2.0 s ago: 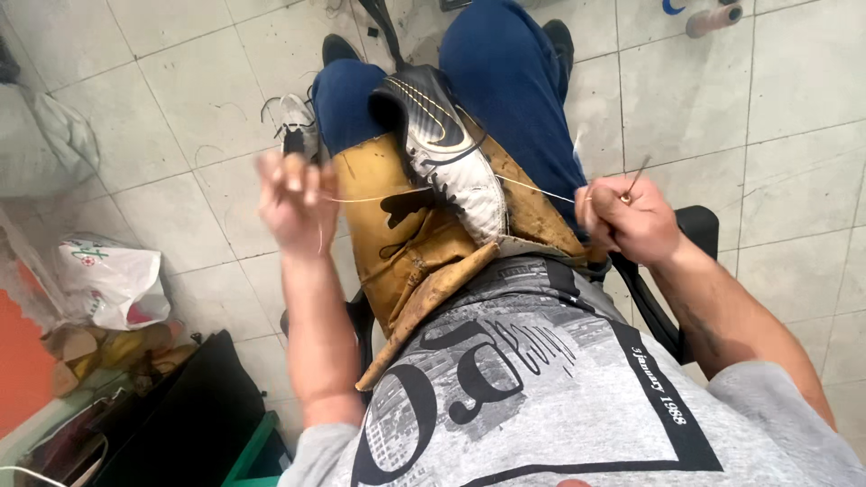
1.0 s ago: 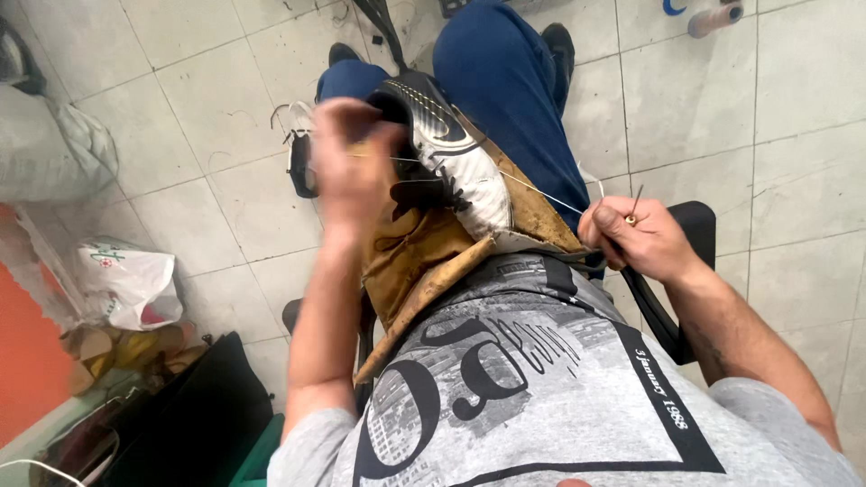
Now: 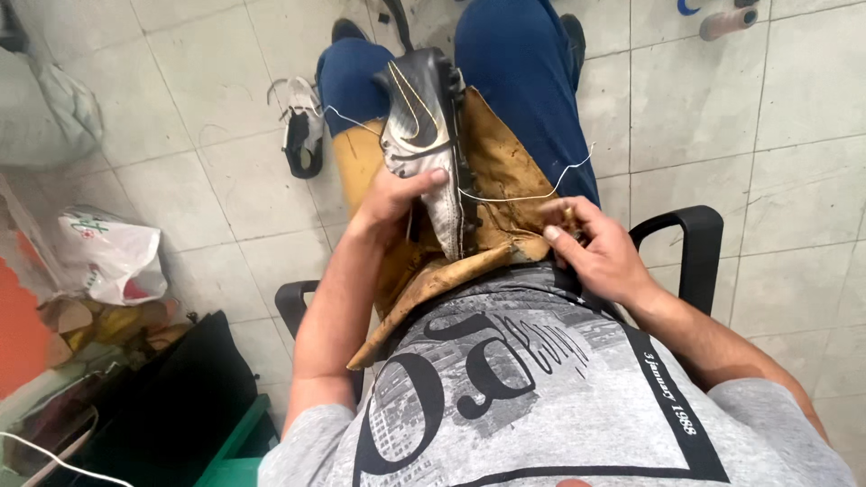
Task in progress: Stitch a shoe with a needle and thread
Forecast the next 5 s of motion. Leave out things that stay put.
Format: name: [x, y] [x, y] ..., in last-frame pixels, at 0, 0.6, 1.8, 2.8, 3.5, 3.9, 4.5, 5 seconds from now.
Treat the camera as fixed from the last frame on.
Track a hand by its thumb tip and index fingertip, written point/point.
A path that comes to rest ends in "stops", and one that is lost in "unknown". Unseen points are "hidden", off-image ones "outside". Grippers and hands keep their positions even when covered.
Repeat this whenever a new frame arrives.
black and white soccer shoe: [425, 142] [425, 135] [429, 145] [429, 140] [430, 137] [425, 123] stops
wooden-handled stitching awl: [570, 216] [537, 202] [522, 208] [525, 202] [529, 186] [524, 166] [513, 163] [502, 161]
white stitching thread: [511, 199] [512, 204] [502, 219] [500, 217] [506, 205] [496, 184] [484, 176] [484, 175]
left hand: [447, 174]/[437, 138] [455, 178]/[436, 138] [460, 199]/[446, 163] [456, 190]/[447, 159] [458, 179]/[451, 160] [451, 162]/[449, 161] [446, 155]/[447, 155] [447, 155]/[444, 173]
right hand: [549, 227]/[540, 201] [552, 231]/[539, 200] [553, 224]/[528, 210] [563, 218]/[531, 199] [566, 205]/[532, 184] [586, 196]/[523, 164] [567, 186]/[512, 161] [554, 178]/[500, 161]

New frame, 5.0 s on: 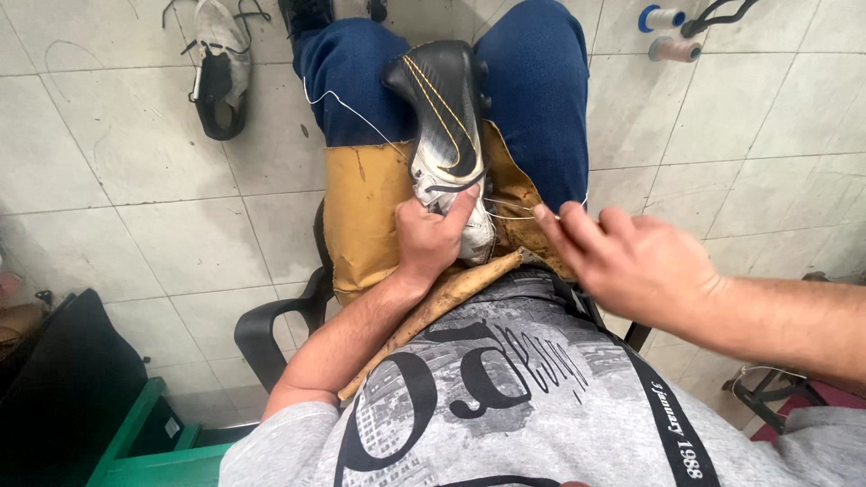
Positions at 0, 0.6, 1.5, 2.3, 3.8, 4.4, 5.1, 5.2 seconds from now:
black and white soccer shoe: [448, 143] [450, 142] [456, 142] [473, 154] [469, 166] [467, 164] stops
wooden-handled stitching awl: [539, 211] [533, 211] [523, 203] [528, 197] [539, 204] stops
left hand: [472, 188]/[465, 206] [470, 184]/[456, 218] [476, 184]/[458, 219] [488, 180]/[460, 200] [450, 191]/[459, 177] [445, 189]/[451, 179] [437, 188]/[446, 178] [433, 189]/[442, 179]
right hand: [591, 241]/[538, 212] [563, 234]/[538, 217] [556, 229]/[527, 213] [569, 216]/[537, 197] [576, 227]/[545, 206] [585, 221]/[546, 204] [579, 220]/[548, 207] [578, 224]/[547, 209]

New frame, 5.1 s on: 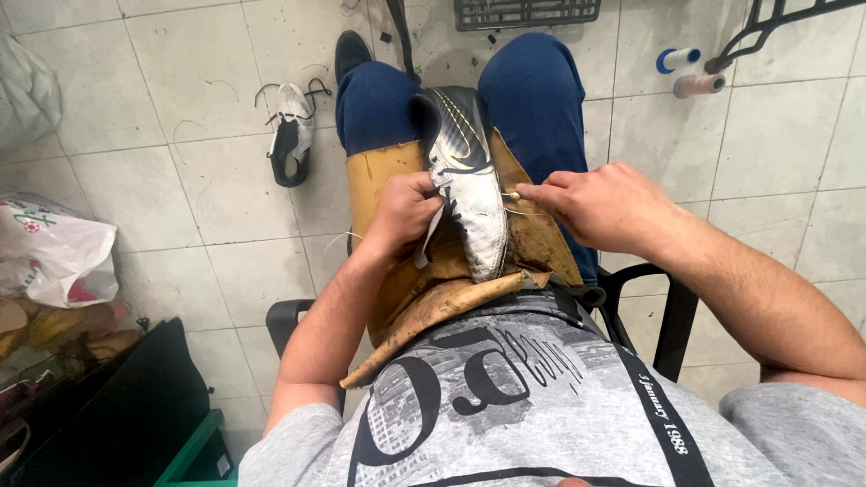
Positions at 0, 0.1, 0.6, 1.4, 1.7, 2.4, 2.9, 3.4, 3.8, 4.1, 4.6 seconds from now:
wooden-handled stitching awl: [516, 196] [516, 196] [512, 190] [576, 183] [614, 197] [541, 184] [585, 200] [575, 193] [589, 179] [594, 173] [575, 208]
white stitching thread: [517, 212] [517, 213] [520, 209] [541, 205] [554, 203] [517, 211] [520, 210] [528, 209] [528, 196] [528, 187] [519, 205]
left hand: [443, 199]/[450, 190] [439, 201]/[446, 191] [448, 196]/[451, 200] [459, 194]/[449, 192] [452, 199]/[442, 198] [450, 223]/[440, 221] [454, 214]/[444, 214] [459, 213]/[448, 214] [457, 204]/[449, 207] [454, 204]/[445, 209] [447, 205]/[440, 214]
right hand: [557, 206]/[529, 198] [555, 208]/[528, 199] [544, 204]/[516, 185] [597, 186]/[589, 188] [618, 212]/[623, 221] [522, 185]/[518, 181] [536, 200]/[534, 195] [531, 191]/[536, 181] [556, 175]/[551, 196] [559, 172]/[527, 149] [532, 234]/[529, 211]

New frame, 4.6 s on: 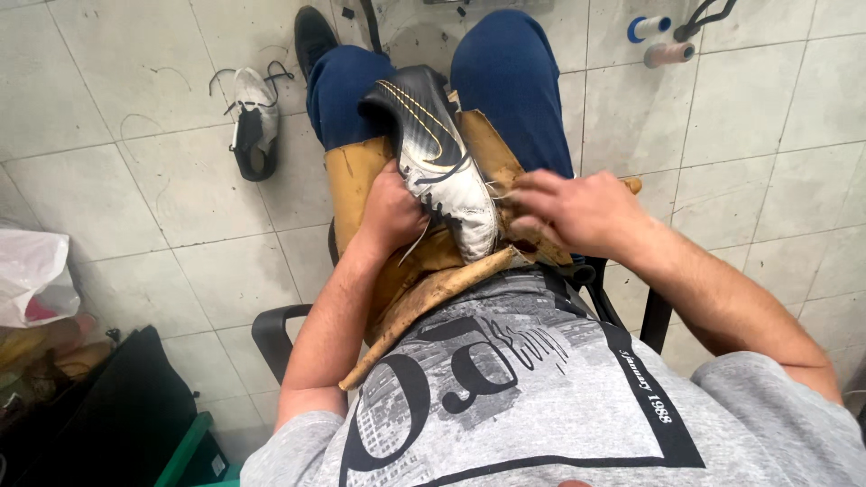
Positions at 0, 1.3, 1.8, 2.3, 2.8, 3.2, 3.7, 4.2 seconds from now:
black and white soccer shoe: [437, 157] [436, 146] [458, 135] [459, 132] [435, 130] [424, 134] [430, 141] [424, 143]
wooden-handled stitching awl: [555, 193] [494, 192] [615, 204] [643, 186] [552, 213] [479, 170] [585, 28] [534, 221]
white stitching thread: [499, 192] [361, 167] [529, 182] [532, 159] [522, 162] [563, 122] [507, 167] [509, 179]
left hand: [426, 195]/[419, 205] [283, 158]/[291, 160] [234, 126]/[256, 161] [291, 68]/[273, 67] [463, 164]/[444, 128] [455, 174]/[437, 131] [463, 179]/[443, 138] [459, 181]/[433, 163]
right hand: [514, 222]/[509, 198] [470, 212]/[482, 177] [598, 187]/[591, 228] [612, 163]/[598, 186] [513, 213]/[501, 205] [468, 154]/[474, 148] [467, 49]/[488, 33] [525, 242]/[516, 221]

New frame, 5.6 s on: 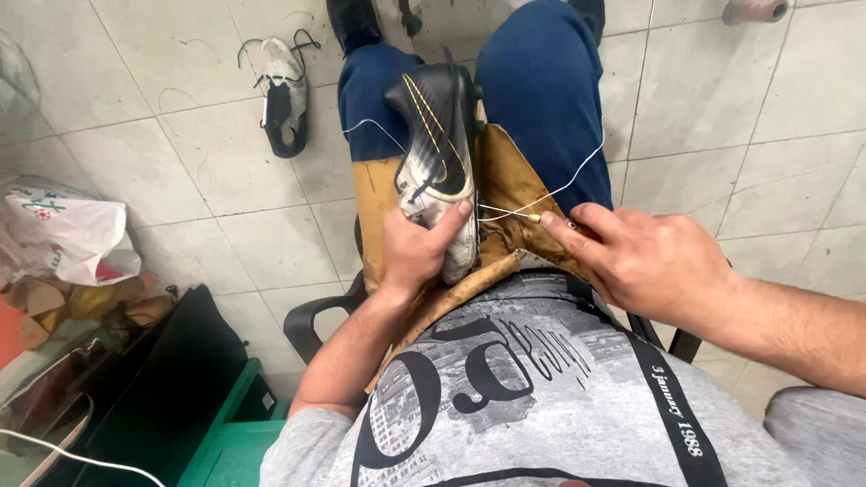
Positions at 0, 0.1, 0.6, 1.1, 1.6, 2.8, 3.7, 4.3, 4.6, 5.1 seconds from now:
black and white soccer shoe: [440, 160] [441, 165] [446, 171] [440, 166] [442, 163] [439, 152] [451, 153] stops
wooden-handled stitching awl: [540, 218] [539, 222] [535, 230] [522, 227] [514, 225] [491, 192] [506, 173] [509, 175] [509, 180] [510, 182]
white stitching thread: [530, 206] [533, 207] [534, 210] [529, 208] [528, 203] [570, 154] [500, 179] [503, 178] [500, 183] [500, 184]
left hand: [467, 209]/[454, 192] [469, 214]/[459, 200] [469, 214]/[462, 222] [464, 203]/[451, 223] [458, 206]/[447, 227] [466, 192]/[454, 212] [423, 181]/[403, 180] [420, 156]/[420, 147] [438, 170]/[442, 159] [431, 171]/[434, 163]
right hand: [579, 253]/[547, 217] [585, 260]/[548, 221] [587, 262]/[543, 231] [566, 262]/[535, 235] [546, 247]/[515, 227] [533, 219]/[495, 192] [544, 189]/[517, 174] [545, 194]/[520, 178] stops

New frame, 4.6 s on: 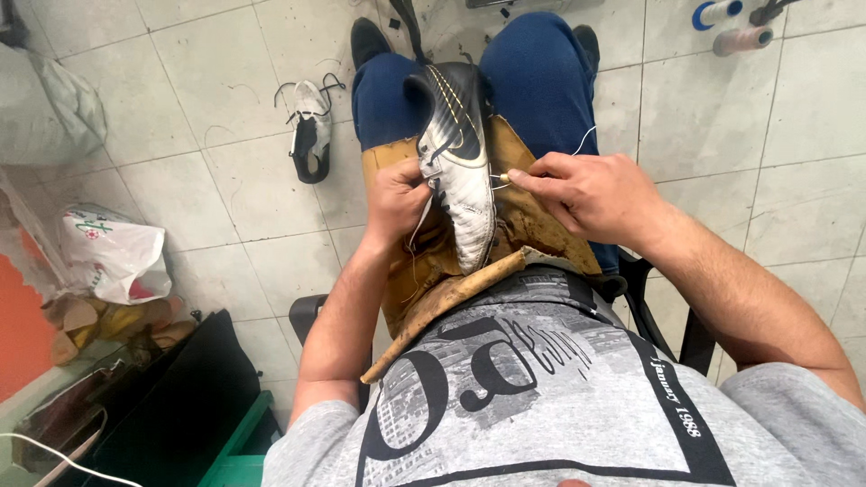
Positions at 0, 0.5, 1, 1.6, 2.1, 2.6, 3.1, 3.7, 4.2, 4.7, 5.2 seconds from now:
black and white soccer shoe: [457, 160] [458, 160] [459, 161] [480, 169] [471, 164] [463, 182] [445, 156] [460, 158] [465, 157] [455, 158] [472, 154]
wooden-handled stitching awl: [506, 177] [508, 180] [509, 181] [527, 197] [562, 187] [617, 231] [589, 194] [546, 174] outside [507, 191] [604, 181]
white stitching thread: [501, 187] [502, 190] [503, 192] [548, 149] [536, 148] [525, 195] [508, 158] [513, 166] [566, 146] [386, 172] [530, 174]
left hand: [443, 176]/[447, 166] [438, 179]/[441, 171] [435, 188]/[438, 181] [464, 191]/[454, 191] [478, 180]/[460, 182] [452, 183]/[458, 174] [442, 188]/[428, 205] [437, 186]/[428, 198] [433, 190]/[423, 208] [327, 166]/[336, 165] [329, 160]/[340, 151]
right hand: [540, 193]/[515, 182] [542, 192]/[519, 179] [538, 194]/[520, 184] [528, 204]/[535, 200] [577, 194]/[561, 187] [621, 232]/[617, 227] [548, 197]/[556, 171] [516, 198]/[519, 179] [838, 19]/outside [475, 215]/[493, 165] [560, 190]/[565, 198]

